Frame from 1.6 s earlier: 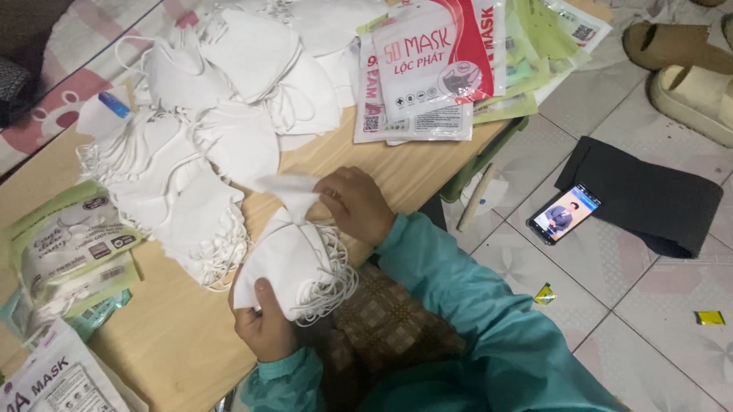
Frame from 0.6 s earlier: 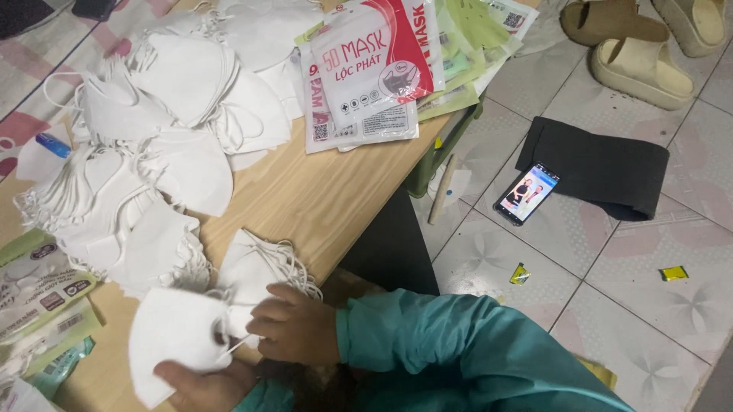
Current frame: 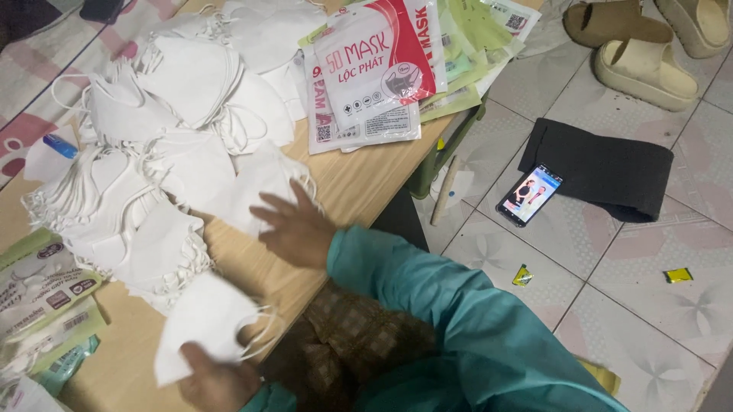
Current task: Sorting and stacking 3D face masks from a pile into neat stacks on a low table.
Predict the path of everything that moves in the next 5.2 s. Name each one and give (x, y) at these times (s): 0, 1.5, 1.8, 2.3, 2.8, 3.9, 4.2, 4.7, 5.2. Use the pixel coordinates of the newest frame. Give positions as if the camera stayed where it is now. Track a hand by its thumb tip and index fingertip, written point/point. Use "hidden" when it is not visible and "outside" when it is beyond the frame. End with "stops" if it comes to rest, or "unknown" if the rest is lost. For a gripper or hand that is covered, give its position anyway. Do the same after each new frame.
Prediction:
stack of white face masks: (261, 189) (242, 206) stops
stack of white face masks: (206, 324) (253, 292) (261, 297) (262, 297) (251, 296) (256, 295) (261, 295) (259, 303) (263, 296)
left hand: (186, 353)/(190, 337) (236, 309)/(241, 295) (237, 316)/(222, 302) (242, 312)/(235, 299) (237, 316)/(216, 304) (240, 313)/(198, 306) (245, 310)/(239, 298) (241, 312)/(242, 299) (241, 310)/(217, 299)
right hand: (276, 251)/(269, 246) (279, 311)/(272, 303) (282, 268)/(272, 258) (272, 234)/(267, 226) (270, 313)/(267, 299) (274, 236)/(264, 222) (282, 213)/(277, 207) (267, 291)/(260, 287) (263, 241)/(259, 233)

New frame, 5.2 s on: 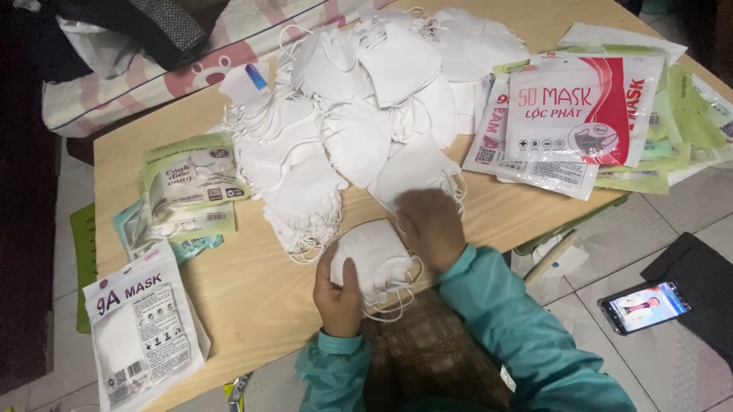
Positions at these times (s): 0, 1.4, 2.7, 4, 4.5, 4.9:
left hand: (350, 265)/(335, 246) (342, 263)/(351, 255) (349, 262)/(349, 255) (345, 260)/(341, 248) (348, 259)/(344, 246) (350, 260)/(335, 241)
right hand: (398, 216)/(396, 208) (393, 252)/(389, 246) (383, 266)/(376, 257) (400, 230)/(395, 215) (413, 208)/(412, 199) (425, 202)/(425, 197)

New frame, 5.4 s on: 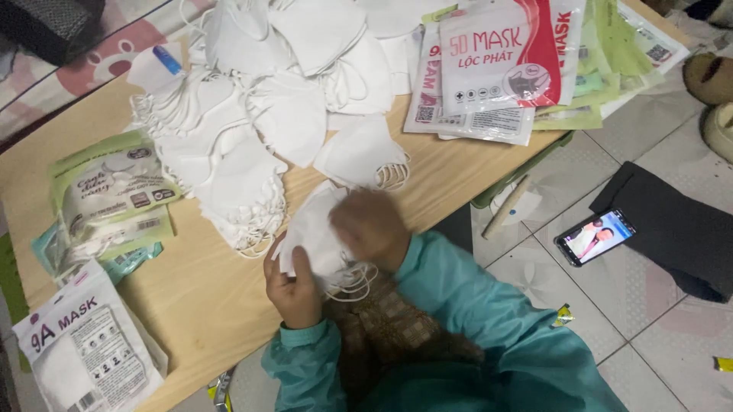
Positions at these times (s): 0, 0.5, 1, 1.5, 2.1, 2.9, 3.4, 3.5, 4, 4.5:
right hand: (340, 223)/(338, 221) (360, 180)/(360, 171) (326, 247)/(323, 241) (361, 182)/(360, 175) (321, 259)/(322, 257) (369, 184)/(370, 173) (352, 206)/(357, 194) (338, 237)/(344, 231) (345, 188)/(346, 172) (358, 163)/(357, 157)

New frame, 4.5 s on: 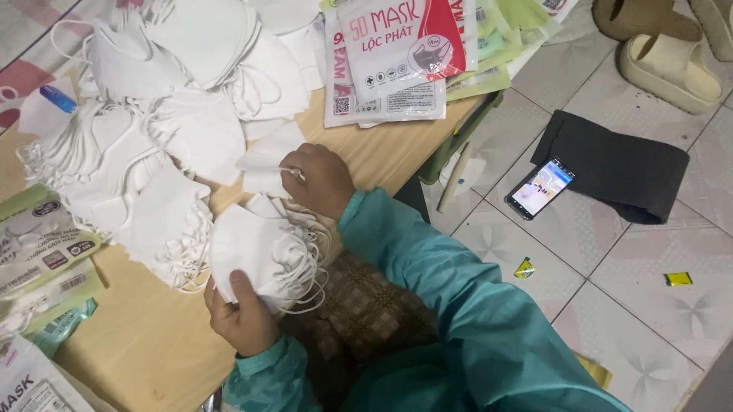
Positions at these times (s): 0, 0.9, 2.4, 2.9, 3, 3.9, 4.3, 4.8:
stack of white face masks: (261, 254) (263, 252) (261, 232) (288, 149) (290, 148) (297, 158) (304, 155) (304, 155)
white folded face mask: hidden (274, 160) (152, 332) (247, 268) (252, 261) (271, 251) stops
left hand: (237, 277)/(231, 266) (239, 277)/(205, 265) (131, 372)/(125, 338) (222, 292)/(217, 277) (230, 281)/(221, 268) (257, 267)/(249, 252) stops
right hand: (286, 175)/(284, 169) (279, 197)/(279, 178) (275, 269)/(265, 262) (288, 192)/(287, 169) (291, 184)/(288, 162) (297, 197)/(295, 178) (301, 193)/(301, 189) (302, 191)/(297, 181)

